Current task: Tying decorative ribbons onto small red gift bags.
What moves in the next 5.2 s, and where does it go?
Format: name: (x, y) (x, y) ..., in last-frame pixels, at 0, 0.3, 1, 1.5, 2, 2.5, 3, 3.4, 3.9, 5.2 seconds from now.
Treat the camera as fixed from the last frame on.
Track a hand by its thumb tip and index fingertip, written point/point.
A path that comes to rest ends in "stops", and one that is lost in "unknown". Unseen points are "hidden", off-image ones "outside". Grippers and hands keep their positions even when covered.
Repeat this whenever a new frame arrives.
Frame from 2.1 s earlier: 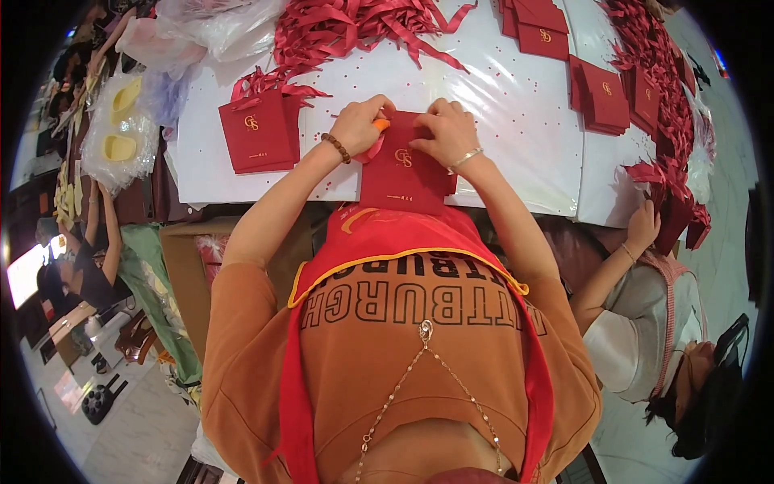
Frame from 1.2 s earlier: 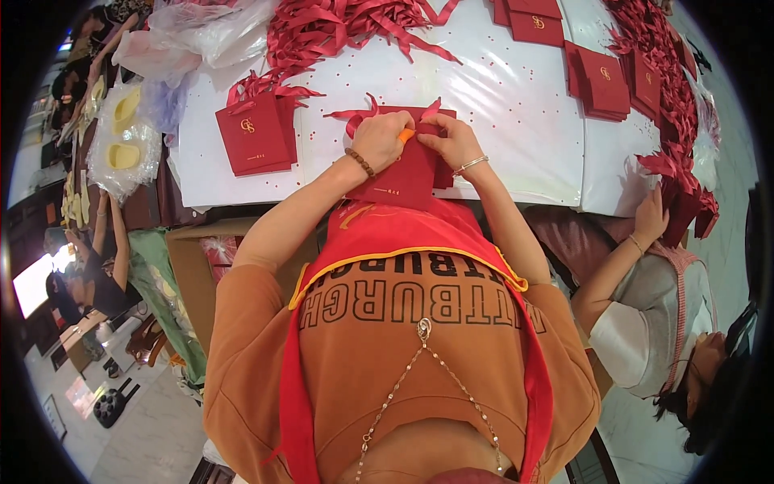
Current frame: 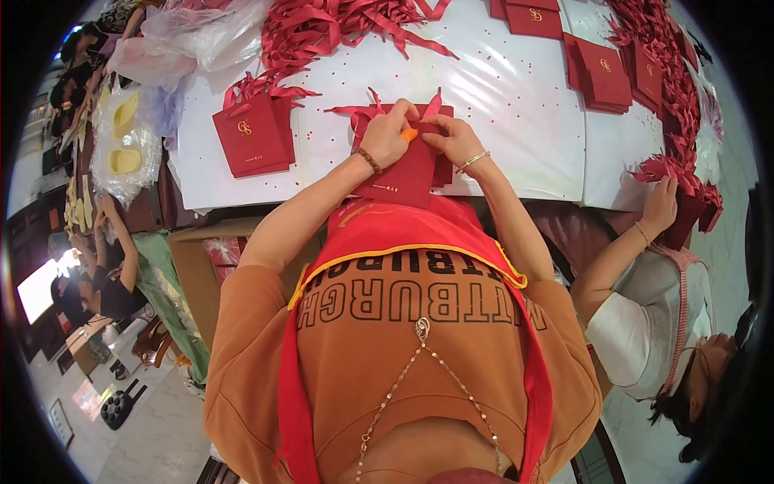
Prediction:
red gift bag with gold logo: (395, 157) (396, 157) (394, 159) (392, 159) (387, 160) (383, 163) (385, 154) (392, 151) (387, 156) (382, 141)
red satin ribbon: (360, 117) (360, 117) (357, 120) (356, 118) (343, 122) (359, 140) (381, 123) (395, 122) (383, 147) (386, 104)
left hand: (412, 130)/(410, 116) (409, 131)/(417, 117) (408, 129)/(413, 114) (412, 130)/(410, 113) (407, 132)/(397, 122) (399, 129)/(396, 134) (392, 84)/(392, 83) (375, 131)/(379, 123) (364, 92)/(363, 82) (364, 120)/(361, 106)
right hand: (425, 137)/(422, 124) (426, 140)/(420, 125) (423, 138)/(418, 125) (424, 136)/(417, 126) (420, 138)/(418, 125) (410, 142)/(410, 129) (416, 136)/(418, 124) (423, 127)/(424, 117) (416, 131)/(416, 118) (403, 105)/(414, 98)

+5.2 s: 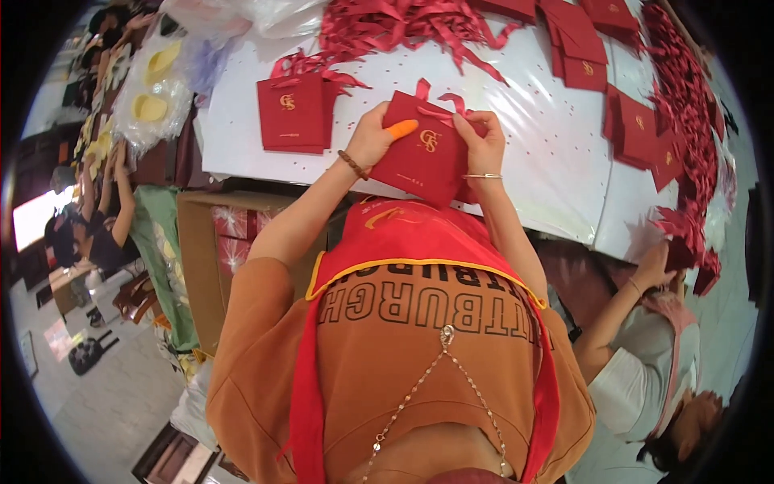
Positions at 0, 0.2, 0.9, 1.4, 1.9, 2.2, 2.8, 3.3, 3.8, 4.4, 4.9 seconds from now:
red gift bag with gold logo: (423, 148) (347, 120) (295, 100) stops
red satin ribbon: (437, 114) (363, 81) (300, 60) (294, 62) stops
red gift bag with gold logo: (467, 191) (467, 191) (467, 191) (467, 191) (467, 191) (467, 191) (440, 156) (441, 159) stops
red satin ribbon: hidden hidden hidden hidden (388, 91) (376, 115) (380, 119) (354, 134) (364, 132) (360, 136) (366, 133)
left hand: (412, 124)/(411, 109) (327, 96)/(319, 81) (276, 85)/(275, 74) (414, 37)/(392, 24) (380, 115)/(379, 99) (401, 65)/(388, 63) (400, 97)/(404, 96) (415, 128)/(419, 124) (426, 126)/(426, 121) (422, 126)/(420, 123) (426, 130)/(425, 128)
right hand: (453, 118)/(464, 114) (437, 107)/(437, 102) (465, 130)/(465, 126) (473, 135)/(472, 131) (471, 129)/(470, 126) (474, 135)/(474, 132) (432, 139)/(446, 114) (432, 139)/(438, 121) stops

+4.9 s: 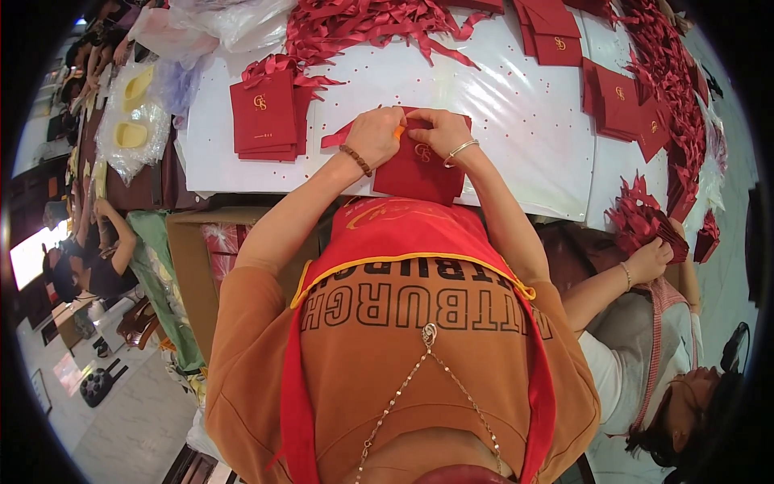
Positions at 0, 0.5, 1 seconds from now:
red satin ribbon: (340, 136) (348, 130) (388, 120)

